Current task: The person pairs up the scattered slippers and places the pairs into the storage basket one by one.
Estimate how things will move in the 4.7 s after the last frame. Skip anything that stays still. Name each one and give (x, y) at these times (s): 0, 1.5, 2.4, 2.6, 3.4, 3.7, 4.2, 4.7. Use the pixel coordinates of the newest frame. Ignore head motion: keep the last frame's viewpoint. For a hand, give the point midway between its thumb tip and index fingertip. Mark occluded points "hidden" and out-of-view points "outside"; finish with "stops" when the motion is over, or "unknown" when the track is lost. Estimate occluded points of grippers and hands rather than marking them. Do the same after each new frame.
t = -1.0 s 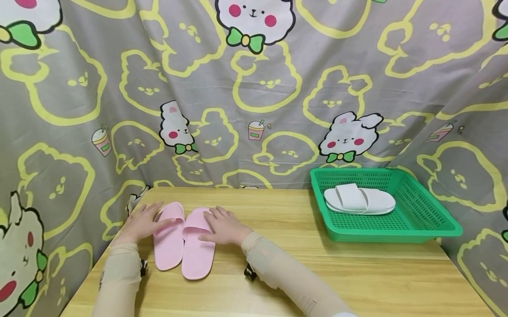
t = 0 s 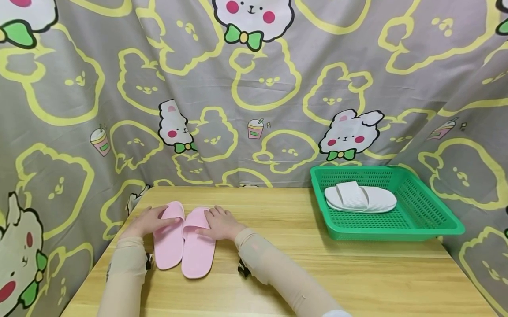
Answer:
pink slipper: (169, 235) (169, 236) (172, 235) (172, 234) (175, 232) (178, 230) (179, 229) (181, 227)
pink slipper: (199, 242) (201, 244) (207, 241) (209, 239) (215, 235) (217, 233) (220, 231) (223, 228)
right hand: (199, 222) (200, 223) (210, 219) (212, 218) (222, 214) (225, 212) (229, 210) (233, 209)

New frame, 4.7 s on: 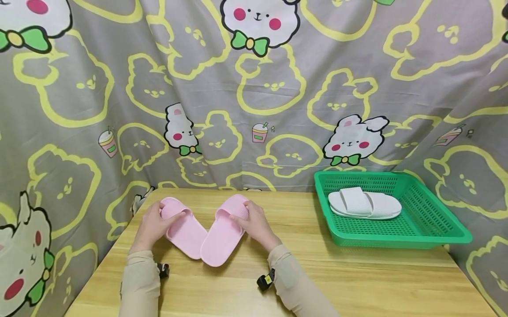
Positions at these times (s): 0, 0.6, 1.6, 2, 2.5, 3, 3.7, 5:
pink slipper: (185, 229) (189, 226) (192, 222) (193, 219) (198, 216) (203, 215) (212, 215) (220, 219)
pink slipper: (226, 231) (231, 226) (235, 215) (237, 213) (240, 210) stops
left hand: (171, 211) (174, 210) (178, 206) (180, 205) (181, 203) (187, 202) (195, 204) (206, 209)
right hand: (237, 211) (242, 209) (252, 203) (254, 201) stops

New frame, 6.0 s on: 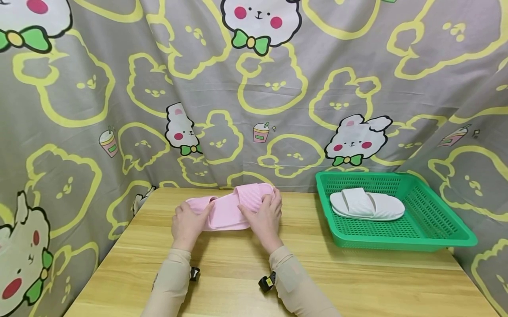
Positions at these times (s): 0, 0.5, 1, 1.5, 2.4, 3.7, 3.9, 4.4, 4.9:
pink slipper: (215, 217) (211, 215) (208, 214) stops
pink slipper: (239, 208) (236, 206) (234, 205) (234, 206) (235, 209) (230, 209) stops
left hand: (199, 206) (195, 206) (191, 205) (190, 204) (192, 204) (189, 197) stops
right hand: (250, 205) (248, 198) (245, 203) (246, 205) (246, 208) (241, 211) stops

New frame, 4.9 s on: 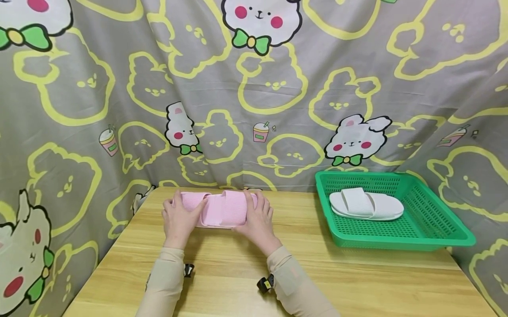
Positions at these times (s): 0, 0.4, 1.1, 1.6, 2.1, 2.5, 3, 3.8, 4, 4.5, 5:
pink slipper: (207, 211) (208, 211) (208, 212) (210, 212) (211, 212) (212, 211) (212, 206) (217, 202) (218, 203) (218, 206) (219, 208)
pink slipper: (228, 208) (227, 208) (226, 209) (226, 209) (226, 209) (225, 208) (230, 204) (237, 200) (237, 201) stops
left hand: (191, 196) (193, 197) (194, 197) (195, 198) (196, 198) (197, 197) (197, 194) (204, 203) (206, 204) (208, 209) (209, 211)
right hand: (238, 211) (237, 211) (236, 212) (236, 212) (236, 212) (235, 211) (240, 207) (248, 204) (247, 204) stops

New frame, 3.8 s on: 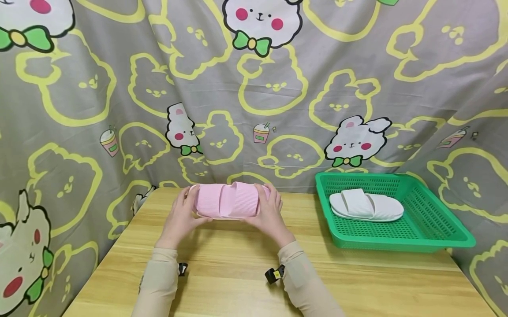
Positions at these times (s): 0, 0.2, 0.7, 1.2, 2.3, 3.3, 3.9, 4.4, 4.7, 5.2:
pink slipper: (217, 203) (218, 204) (219, 207) (220, 208) (223, 210) (224, 210) stops
left hand: (204, 203) (206, 205) (208, 209) (209, 211) (213, 215) (215, 215) stops

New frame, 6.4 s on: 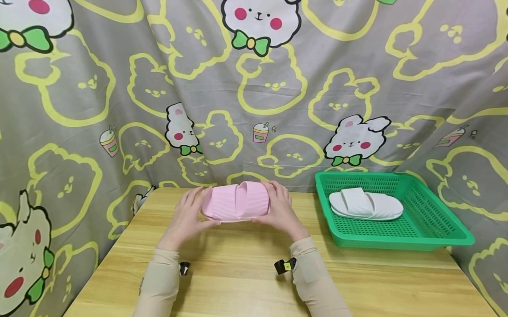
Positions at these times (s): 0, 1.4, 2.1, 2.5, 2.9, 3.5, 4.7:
pink slipper: (232, 203) (239, 197) (255, 197) (267, 195) (278, 192) (294, 188) (327, 186)
pink slipper: (246, 201) (254, 196) (271, 195) (283, 193) (295, 190) (312, 186) (347, 185)
left hand: (215, 206) (204, 197) (213, 196) (221, 194) (228, 191) (243, 188) (272, 192)
right hand: (257, 202) (266, 198) (283, 197) (296, 195) (309, 193) (326, 190) (363, 189)

